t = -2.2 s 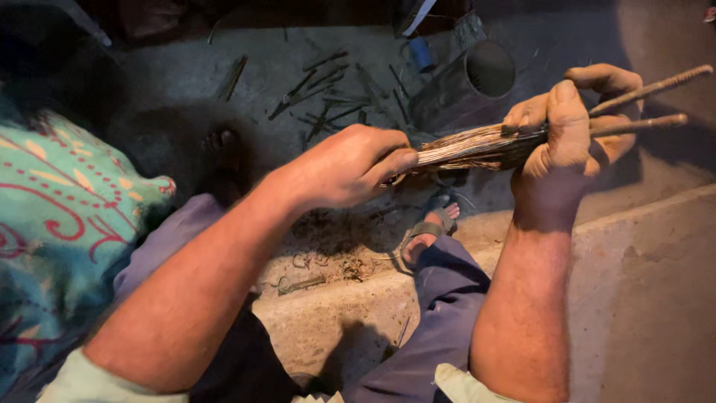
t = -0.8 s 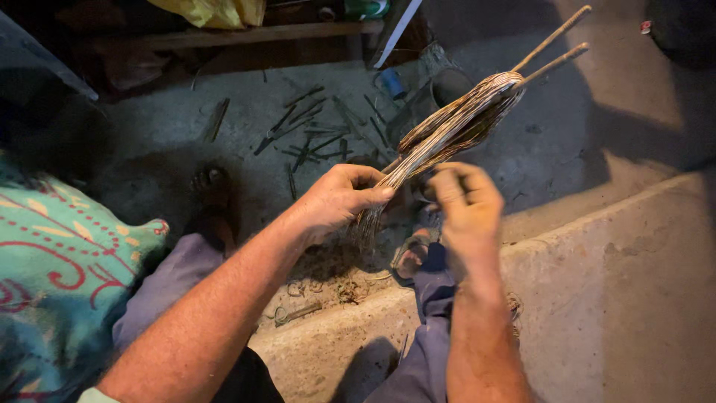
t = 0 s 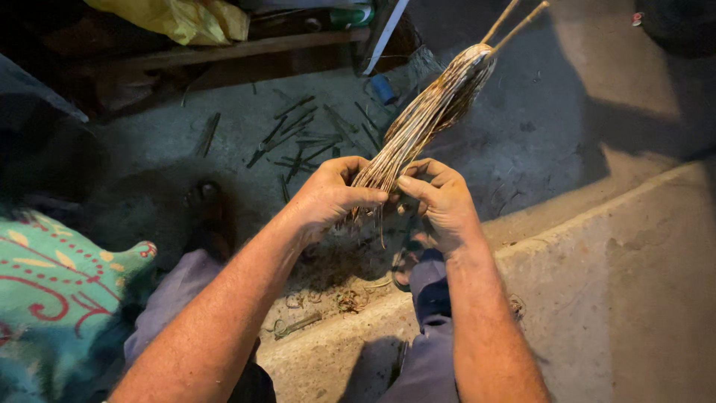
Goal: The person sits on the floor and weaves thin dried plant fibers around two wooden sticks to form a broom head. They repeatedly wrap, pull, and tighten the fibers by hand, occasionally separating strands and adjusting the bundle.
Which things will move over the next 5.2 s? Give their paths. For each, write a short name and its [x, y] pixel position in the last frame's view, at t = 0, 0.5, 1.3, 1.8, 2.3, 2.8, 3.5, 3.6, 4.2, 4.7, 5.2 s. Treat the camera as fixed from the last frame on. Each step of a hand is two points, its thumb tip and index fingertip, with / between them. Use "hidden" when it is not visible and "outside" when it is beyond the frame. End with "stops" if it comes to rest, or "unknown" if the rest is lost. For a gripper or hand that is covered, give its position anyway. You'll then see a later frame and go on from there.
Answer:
bundle of thin brown strands on two sticks: [423, 123] [413, 109] [414, 105] [415, 105] [420, 119] [422, 120] [421, 120] [422, 120] [435, 123] [431, 115] [431, 122]
left hand: [386, 196]/[384, 184] [384, 188]/[386, 175] [384, 183]/[389, 173] [381, 184]/[386, 174] [376, 187]/[385, 182] [370, 186]/[380, 181] [378, 193]/[380, 182] [377, 195]/[378, 183] [386, 183]/[380, 166] [383, 176]/[377, 185] [384, 191]/[388, 183]
right hand: [403, 176]/[403, 171] [407, 172]/[404, 162] [404, 159]/[397, 158] [399, 163]/[394, 164] [401, 173]/[395, 170] [392, 183]/[388, 177] [392, 174]/[388, 172] [397, 174]/[394, 171] [404, 164]/[397, 166] [413, 156]/[410, 164] [416, 165]/[411, 158]

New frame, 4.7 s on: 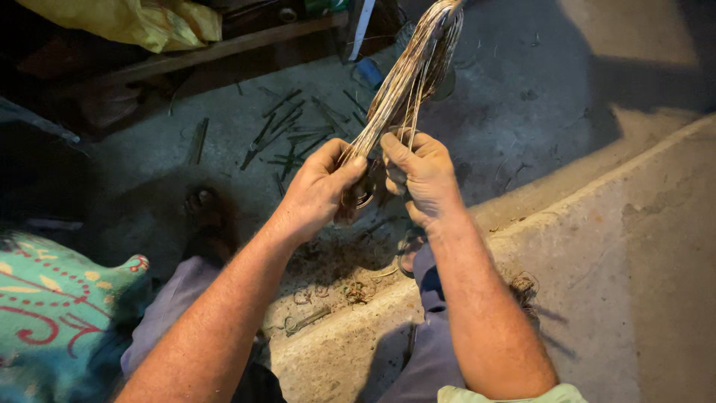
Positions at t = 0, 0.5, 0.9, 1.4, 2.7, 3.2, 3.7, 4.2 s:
bundle of thin brown strands on two sticks: [403, 90] [403, 97] [410, 100] [401, 88] [335, 55] stops
left hand: [360, 161]/[357, 171] [364, 177]/[368, 167] [366, 170]/[375, 168] [363, 159]/[371, 166] [320, 126]/[323, 127] [325, 138]/[317, 138] [319, 137]/[310, 141] [319, 138]/[309, 141]
right hand: [390, 136]/[388, 144] [394, 145]/[389, 139] [406, 149]/[404, 136] [386, 139]/[383, 142] [339, 102]/[341, 101] [332, 104]/[332, 112] [343, 105]/[339, 111] [328, 110]/[329, 116]

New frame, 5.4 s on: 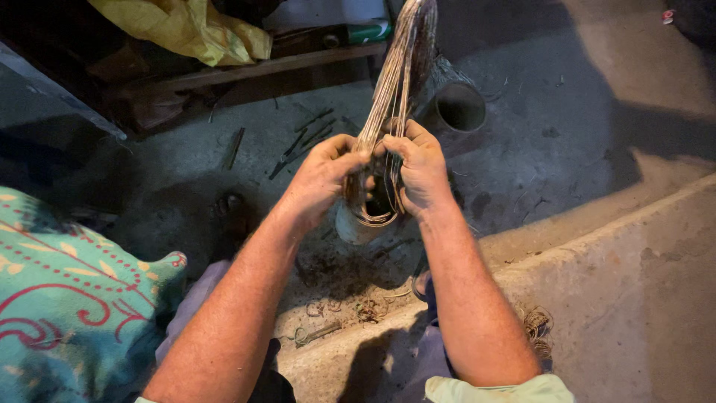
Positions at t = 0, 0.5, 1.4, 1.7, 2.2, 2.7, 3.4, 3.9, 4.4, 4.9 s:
bundle of thin brown strands on two sticks: [392, 90] [390, 97] [406, 110] [411, 109] [414, 112] [414, 112] [411, 108] [406, 106] [401, 107] [408, 103]
left hand: [365, 152]/[367, 155] [375, 177]/[378, 170] [386, 195]/[395, 178] [383, 196]/[391, 180] [393, 197]/[399, 178] [396, 202]/[397, 185] [387, 172]/[392, 185] [387, 184]/[394, 177] [391, 193]/[392, 190] [374, 160]/[380, 165]
right hand: [391, 137]/[388, 132] [391, 132]/[390, 141] [412, 153]/[410, 158] [414, 160]/[413, 157] [398, 170]/[399, 165] [411, 166]/[405, 167] [406, 161]/[403, 158] [413, 145]/[405, 149] [396, 151]/[394, 157] [415, 144]/[412, 151]

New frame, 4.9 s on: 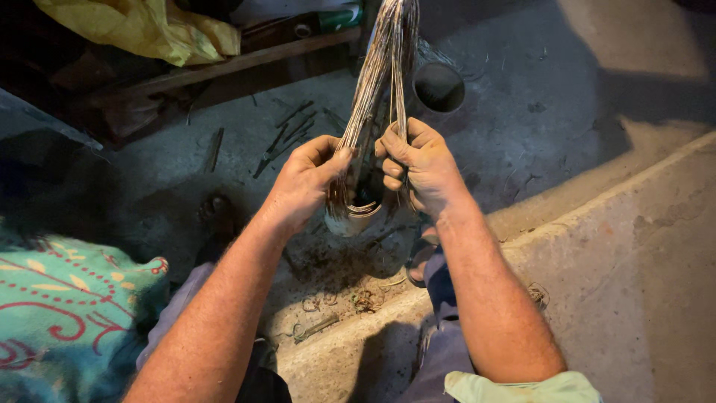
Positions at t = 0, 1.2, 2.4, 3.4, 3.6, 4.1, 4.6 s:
left hand: [349, 149]/[357, 154] [357, 155]/[361, 154] [362, 175]/[368, 167] [368, 185]/[368, 169] [365, 185]/[364, 167] [369, 191]/[365, 171] [357, 166]/[364, 167]
right hand: [389, 130]/[388, 137] [394, 133]/[396, 136] [383, 143]/[382, 149] [385, 143]/[382, 142] [389, 145]/[383, 141] [367, 160]/[371, 161] [376, 160]/[375, 148]

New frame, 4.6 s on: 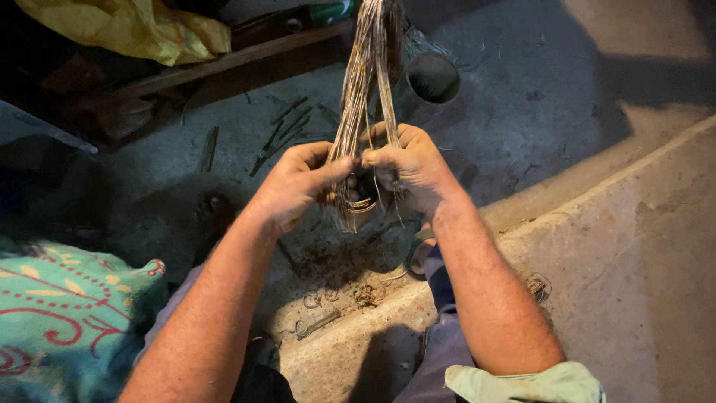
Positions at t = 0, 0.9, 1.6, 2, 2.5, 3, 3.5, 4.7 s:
bundle of thin brown strands on two sticks: [366, 83] [367, 82] [370, 80] [370, 87] [370, 93] [369, 84] [373, 76] [394, 96]
left hand: [351, 161]/[359, 161] [356, 180]/[361, 160] [362, 178]/[363, 163] [358, 177]/[361, 163] [361, 184]/[364, 170] [342, 156]/[350, 158] [356, 154]/[345, 156] [363, 178]/[366, 160]
right hand: [370, 154]/[368, 141] [375, 143]/[370, 142] [367, 145]/[372, 150] [379, 138]/[375, 139] [372, 135]/[369, 137] [377, 130]/[373, 131] [371, 125]/[368, 133] [388, 133]/[387, 133]

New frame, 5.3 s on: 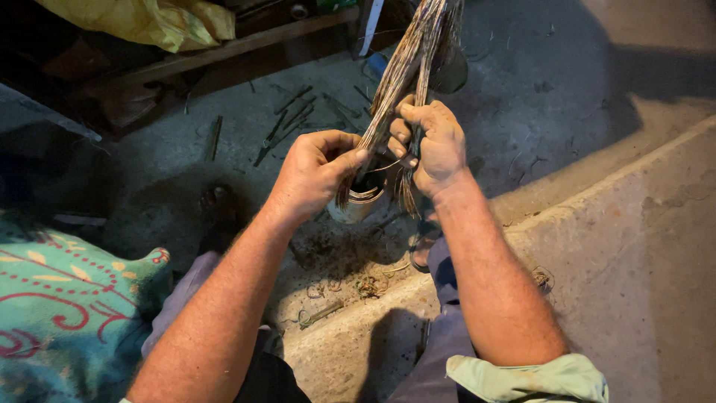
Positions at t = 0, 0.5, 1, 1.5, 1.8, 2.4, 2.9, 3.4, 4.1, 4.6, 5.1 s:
bundle of thin brown strands on two sticks: [403, 76] [400, 78] [394, 74] [396, 79] [395, 78] [391, 71] [393, 73] [387, 70] [389, 79] stops
left hand: [362, 154]/[366, 150] [354, 156]/[358, 145] [352, 155]/[355, 150] [358, 161]/[359, 158] [349, 153]/[349, 149] [350, 151]/[352, 146] [353, 154]/[356, 146] [353, 157]/[353, 151] [353, 154]/[357, 149] [346, 148]/[348, 148] [359, 157]/[354, 162]
right hand: [409, 104]/[405, 104] [383, 112]/[387, 123] [397, 109]/[394, 122] [378, 126]/[382, 137] [382, 123]/[383, 133] [376, 116]/[381, 128] [387, 119]/[385, 126] [370, 134]/[374, 137] [376, 115]/[375, 124] [392, 118]/[384, 121] [375, 118]/[374, 126]

